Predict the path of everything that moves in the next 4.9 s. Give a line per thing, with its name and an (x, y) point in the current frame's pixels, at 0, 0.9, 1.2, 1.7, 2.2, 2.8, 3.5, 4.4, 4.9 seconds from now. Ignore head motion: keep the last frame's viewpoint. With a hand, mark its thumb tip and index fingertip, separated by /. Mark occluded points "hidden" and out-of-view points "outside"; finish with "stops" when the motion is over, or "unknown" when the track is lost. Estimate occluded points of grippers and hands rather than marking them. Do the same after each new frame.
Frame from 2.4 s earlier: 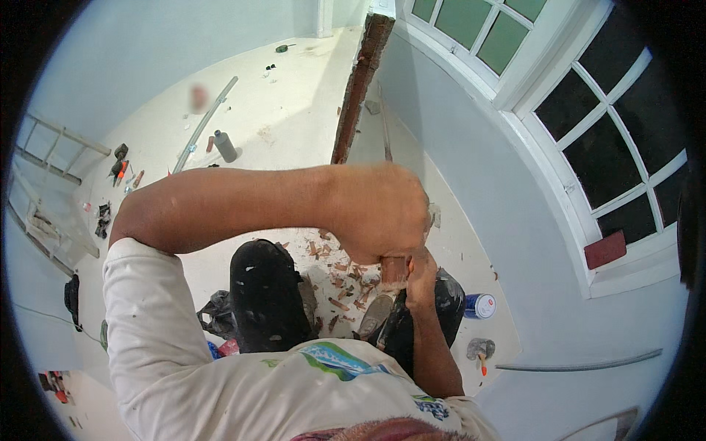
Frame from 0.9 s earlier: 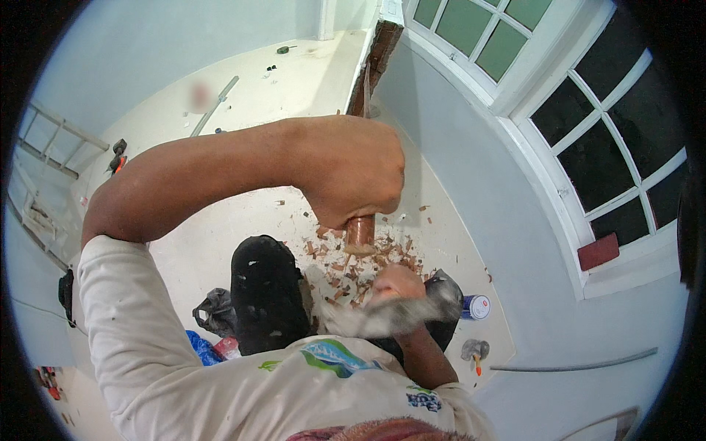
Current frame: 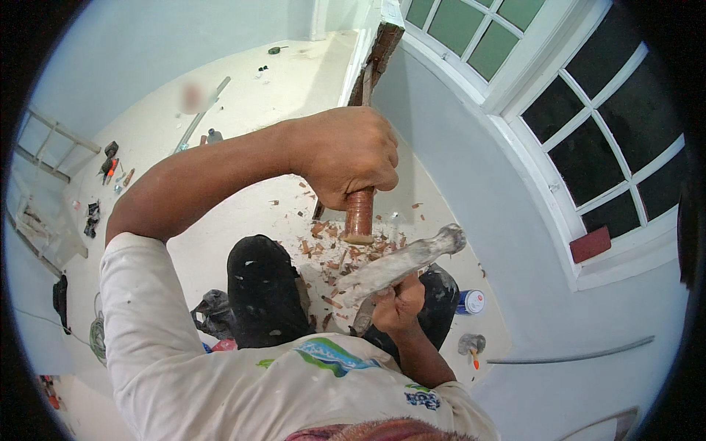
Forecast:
wood-handled chisel: (362, 163) (421, 145) (441, 145) (460, 89) (463, 20) (438, 21) (428, 17) (462, 78) (447, 36)
claw hammer with orange and black handle: (388, 287) (446, 287) (471, 297) (505, 293) (650, 202) (569, 112) (573, 99) (660, 203) (564, 139)
left hand: (352, 193)/(359, 181) (444, 169)/(430, 152) (456, 172)/(450, 155) (506, 89)/(479, 91) (507, 2)/(486, 10) outside/(463, 14) outside/(452, 6) (516, 75)/(482, 82) (505, 26)/(473, 35)
right hand: (373, 282)/(381, 263) (440, 297)/(423, 287) (471, 318)/(450, 281) (507, 322)/(483, 270) unknown

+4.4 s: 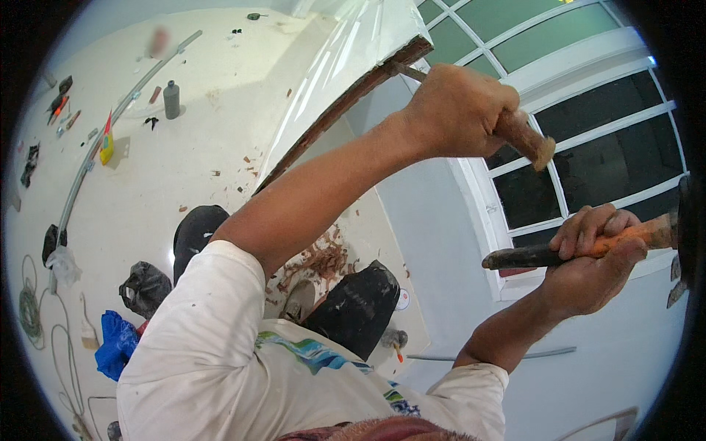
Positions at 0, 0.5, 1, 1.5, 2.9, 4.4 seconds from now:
wood-handled chisel: (477, 112) (480, 76) (489, 58) (477, 115) (490, 76) (475, 118)
claw hammer with orange and black handle: (607, 245) (545, 187) (602, 196) (615, 227) (604, 257) (556, 238)
left hand: (520, 127)/(493, 123) (531, 91)/(502, 86) (528, 63)/(512, 57) (500, 141)/(493, 129) (522, 87)/(507, 79) (523, 142)/(491, 132)
right hand: (643, 256)/(606, 229) (567, 191)/(548, 182) (605, 173)/(572, 166) (651, 225)/(612, 203) (601, 228)/(578, 206) (580, 228)/(543, 231)

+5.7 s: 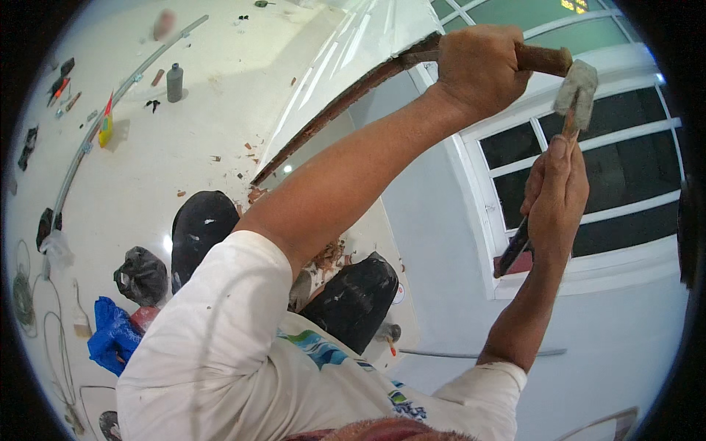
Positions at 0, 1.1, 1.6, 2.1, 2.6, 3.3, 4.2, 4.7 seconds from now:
wood-handled chisel: (491, 56) (431, 156) (497, 112) (504, 92) (503, 103) (507, 72) (502, 63) (507, 73)
claw hammer with orange and black handle: (558, 160) (534, 218) (568, 244) (584, 277) (603, 263) (559, 187) (567, 169) (610, 234)
left hand: (535, 65)/(517, 59) (450, 179)/(440, 167) (548, 137)/(520, 125) (561, 111)/(528, 102) (539, 129)/(522, 117) (559, 94)/(529, 83) (551, 78)/(529, 70) (555, 89)/(531, 81)
right hand: (572, 153)/(548, 165) (550, 202)/(522, 218) (589, 241)/(556, 237) (564, 257)/(554, 234) (627, 270)/(593, 247) (563, 204)/(555, 189) (582, 172)/(559, 170) (611, 205)/(584, 199)

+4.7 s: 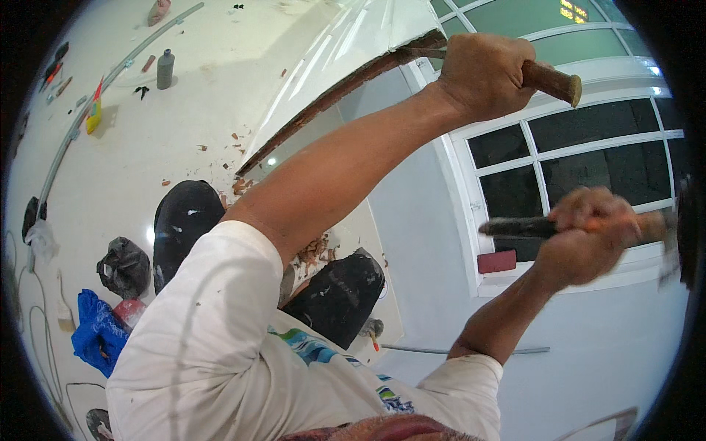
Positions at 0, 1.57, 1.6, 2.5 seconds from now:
wood-handled chisel: (499, 68) (486, 104) (490, 104) (498, 66)
claw hammer with orange and black handle: (596, 226) (576, 259) (582, 267) (552, 201)
left hand: (546, 86)/(522, 77) (532, 132)/(507, 121) (535, 131)/(508, 119) (538, 83)/(523, 76)
right hand: (597, 198)/(570, 192) (594, 268)/(562, 255) (596, 277)/(564, 259) (598, 252)/(580, 227)

